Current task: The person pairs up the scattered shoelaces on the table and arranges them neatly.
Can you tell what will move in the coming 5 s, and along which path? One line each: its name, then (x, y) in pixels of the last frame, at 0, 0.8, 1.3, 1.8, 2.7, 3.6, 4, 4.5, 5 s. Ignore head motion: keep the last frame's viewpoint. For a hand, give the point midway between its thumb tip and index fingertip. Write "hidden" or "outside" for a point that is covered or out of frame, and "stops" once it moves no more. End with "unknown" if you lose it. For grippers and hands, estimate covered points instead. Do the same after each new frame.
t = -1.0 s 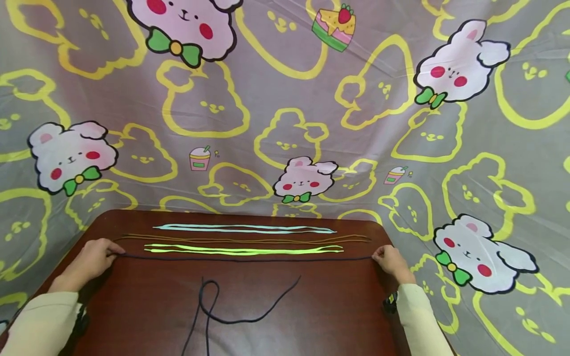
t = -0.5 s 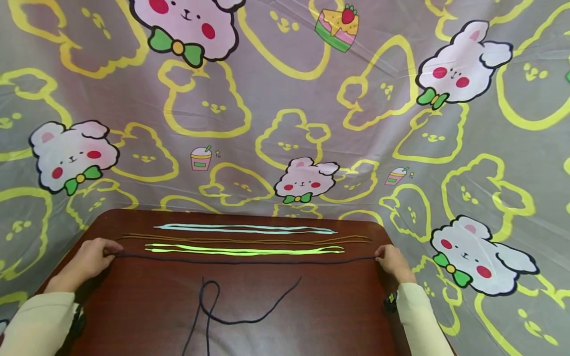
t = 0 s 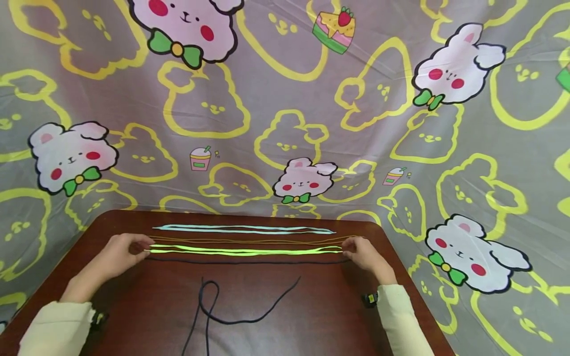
dark navy shoelace: (212, 309) (212, 309) (222, 314) (226, 301) (208, 278) (226, 241) (235, 242) (246, 243) (249, 245)
left hand: (150, 250) (215, 244) (253, 256) (267, 272) (224, 250) (199, 243) (187, 243) (167, 245) (137, 252)
right hand: (343, 251) (284, 298) (267, 280) (274, 269) (325, 246) (371, 240) (380, 240) (384, 236) (390, 240)

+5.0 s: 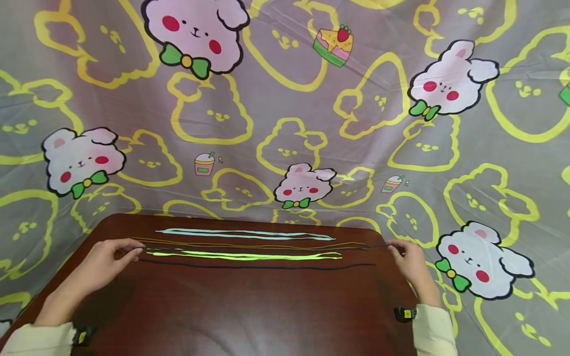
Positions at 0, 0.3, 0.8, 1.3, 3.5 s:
dark navy shoelace: (249, 249) (246, 258) (243, 265) (242, 266) (238, 267)
left hand: (141, 252) (125, 256) (111, 261) (102, 256) (77, 261)
right hand: (389, 246) (387, 256) (391, 267) (392, 269) (381, 266)

